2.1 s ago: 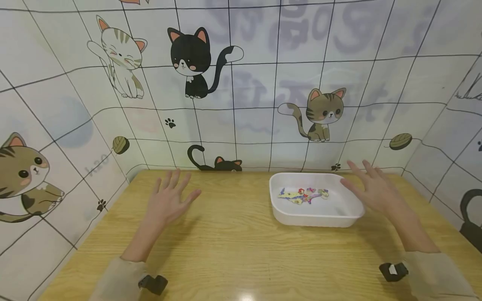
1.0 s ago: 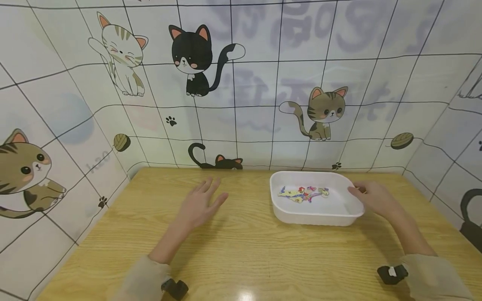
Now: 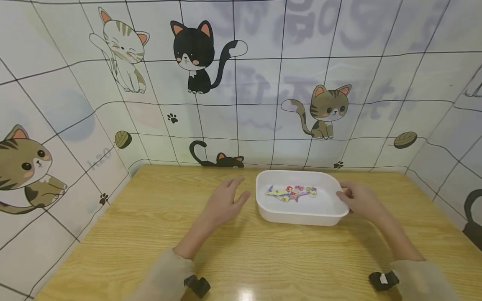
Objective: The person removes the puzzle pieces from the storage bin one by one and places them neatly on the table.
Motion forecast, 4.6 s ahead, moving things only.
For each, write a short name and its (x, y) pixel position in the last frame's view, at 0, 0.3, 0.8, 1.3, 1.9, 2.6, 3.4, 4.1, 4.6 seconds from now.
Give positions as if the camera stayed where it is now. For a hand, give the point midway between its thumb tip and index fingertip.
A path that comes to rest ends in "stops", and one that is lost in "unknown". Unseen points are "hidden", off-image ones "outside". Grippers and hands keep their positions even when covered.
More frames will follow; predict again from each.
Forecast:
white plastic storage bin: (303, 197) (298, 198) (292, 199) (289, 200) stops
yellow and blue puzzle piece: (276, 192) (276, 192) (276, 192) (276, 192) (276, 192) (271, 191) (272, 179) (252, 169) (234, 166)
left hand: (250, 185) (258, 185) (268, 185) (272, 188) (274, 193) (278, 194) (276, 182) (257, 172) (235, 173)
right hand: (340, 191) (335, 192) (328, 193) stops

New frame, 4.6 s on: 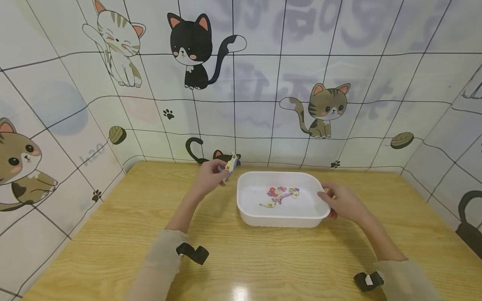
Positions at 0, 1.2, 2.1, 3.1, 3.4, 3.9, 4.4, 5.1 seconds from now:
yellow and blue puzzle piece: (231, 164) (227, 183) stops
left hand: (232, 171) (223, 188) (220, 179) (250, 172) (264, 178) (278, 193) (274, 202) (275, 201)

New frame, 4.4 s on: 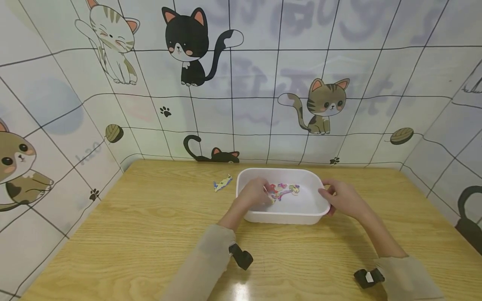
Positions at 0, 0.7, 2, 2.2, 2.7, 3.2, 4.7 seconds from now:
small yellow puzzle piece: (269, 201) (269, 201) (264, 171) (254, 171) (240, 169) (225, 167) (207, 181)
left hand: (272, 199) (274, 199) (265, 176) (255, 174) (238, 172) (224, 171) (205, 180)

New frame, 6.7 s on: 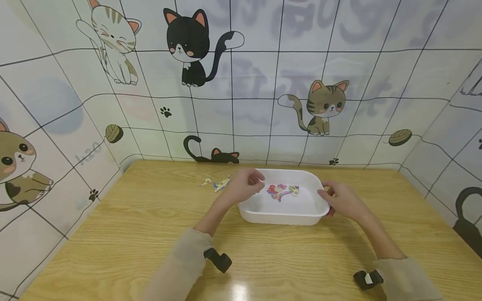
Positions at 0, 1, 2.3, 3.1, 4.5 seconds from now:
red puzzle piece: (272, 190) (272, 190) (274, 190) (262, 178) (201, 176)
left hand: (266, 183) (277, 187) (279, 190) (264, 174) (201, 171)

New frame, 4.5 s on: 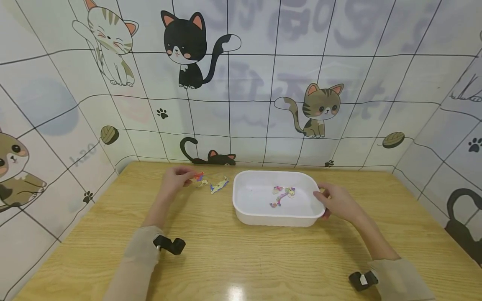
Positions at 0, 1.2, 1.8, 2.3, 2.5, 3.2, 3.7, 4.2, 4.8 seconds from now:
left hand: (197, 173) (187, 181) (199, 172) (221, 174) (231, 175) (266, 187) (279, 195) (278, 202) (277, 205)

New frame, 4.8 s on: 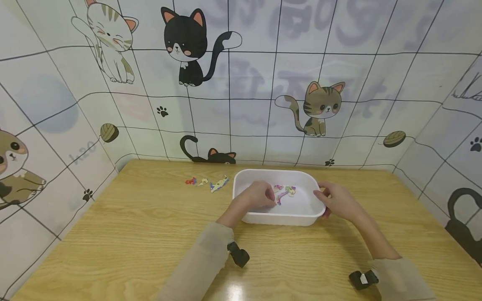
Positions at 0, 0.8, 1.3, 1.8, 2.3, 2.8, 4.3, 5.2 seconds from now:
small pink puzzle piece: (273, 201) (276, 197) (274, 187) (246, 174) (221, 175) (193, 176) (181, 181) (181, 181)
left hand: (277, 204) (280, 197) (275, 187) (248, 174) (223, 174) (195, 175) (185, 172) (240, 174)

